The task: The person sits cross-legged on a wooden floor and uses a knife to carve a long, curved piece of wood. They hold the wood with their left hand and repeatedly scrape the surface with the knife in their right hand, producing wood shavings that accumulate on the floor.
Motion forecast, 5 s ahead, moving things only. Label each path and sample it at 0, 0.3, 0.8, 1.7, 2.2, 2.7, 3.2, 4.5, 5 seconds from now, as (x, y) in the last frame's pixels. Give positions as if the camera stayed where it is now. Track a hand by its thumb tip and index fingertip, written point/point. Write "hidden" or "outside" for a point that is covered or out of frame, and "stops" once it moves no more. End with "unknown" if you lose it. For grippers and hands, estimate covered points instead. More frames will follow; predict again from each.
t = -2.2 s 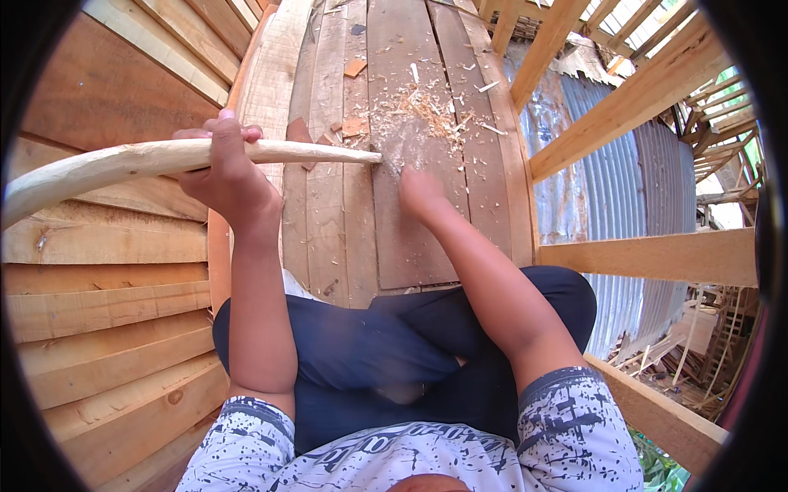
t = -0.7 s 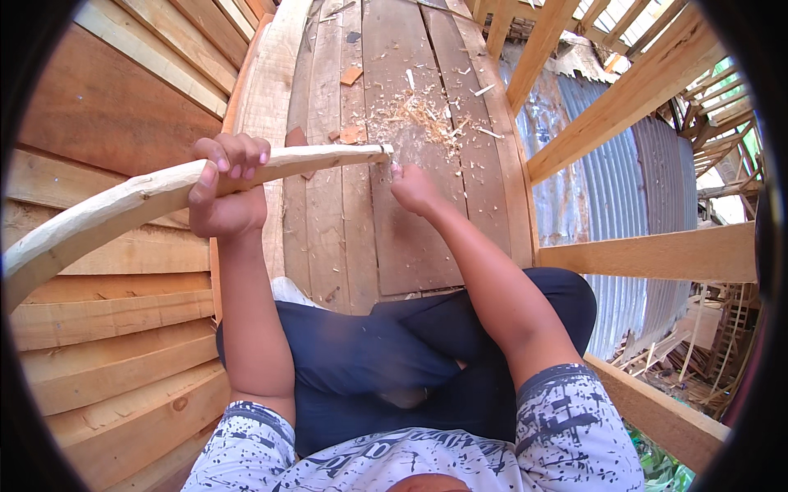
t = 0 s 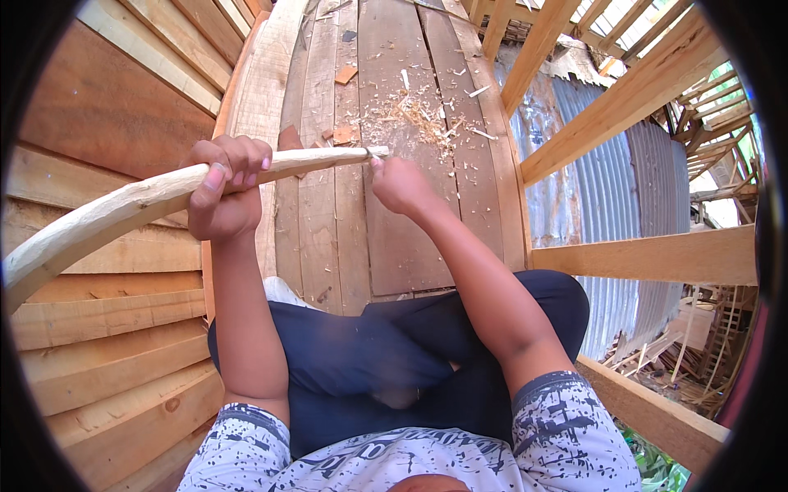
carving knife: (369, 153) (365, 152) (375, 152) (374, 156) (371, 151) (387, 149) (361, 146) (371, 149) (353, 148)
left hand: (213, 178)/(221, 179) (220, 178)/(227, 178) (223, 190)/(226, 187) (224, 196)/(226, 198) (214, 178)/(221, 179) (212, 159)/(220, 160) (215, 167)/(222, 167) (218, 178)/(227, 175) (226, 179)/(230, 178)

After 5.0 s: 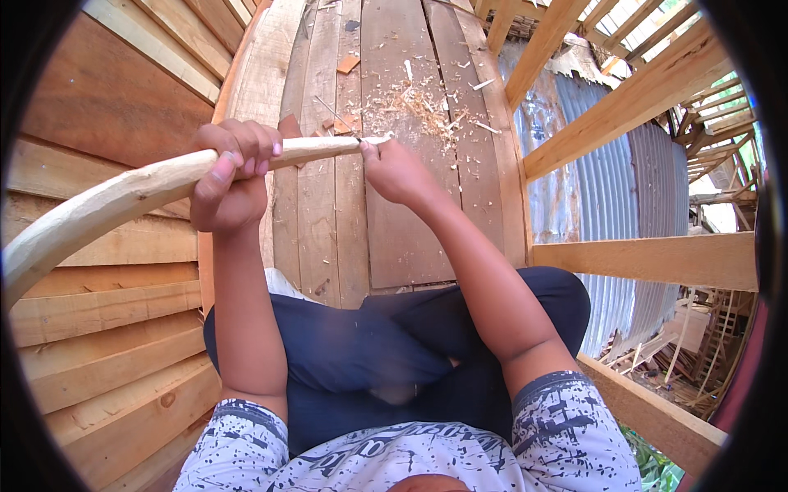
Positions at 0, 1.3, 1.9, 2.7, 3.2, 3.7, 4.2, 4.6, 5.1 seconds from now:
long curved wooden stick: (188, 172) (190, 172) (190, 162) (186, 154) (185, 160) (188, 158) (186, 153) (186, 168) (186, 163)
carving knife: (357, 138) (391, 145) (386, 144) (349, 125) (357, 135) (381, 135) (371, 134) (365, 141) (375, 137)
left hand: (227, 163)/(232, 163) (230, 169)/(234, 168) (215, 156)/(224, 154) (211, 135)/(219, 143) (210, 137)/(217, 143) (222, 140)/(227, 144) (222, 136)/(228, 140) (228, 151)/(233, 152) (238, 149)/(242, 154)
right hand: (379, 148)/(388, 166) (393, 152)/(406, 168) (386, 151)/(392, 172) (364, 143)/(370, 169) (371, 144)/(379, 167) (390, 146)/(394, 171) (372, 138)/(380, 163) (374, 143)/(383, 173) (377, 141)/(387, 169)

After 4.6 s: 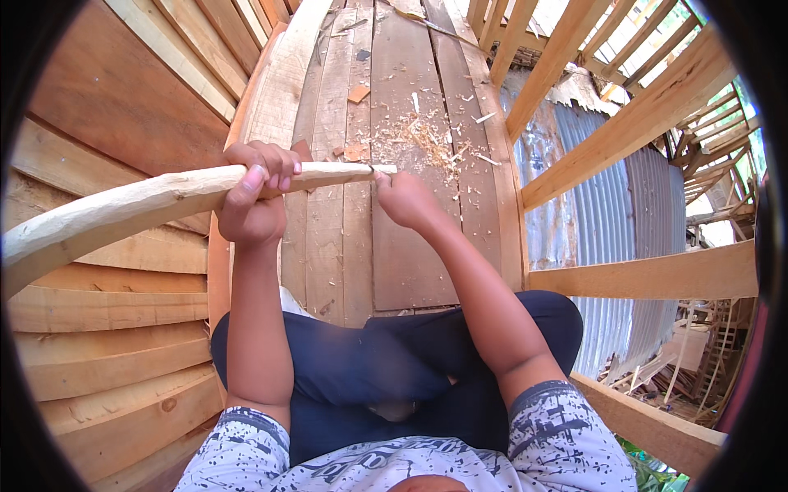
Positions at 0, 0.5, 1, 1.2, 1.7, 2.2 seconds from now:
carving knife: (372, 170) (381, 166) (387, 166) (372, 168) (386, 169) (396, 168)
left hand: (254, 174)/(257, 175) (263, 173)/(265, 177) (270, 171)/(272, 177) (262, 173)/(263, 177) (260, 173)/(264, 176) (250, 159)/(254, 166)

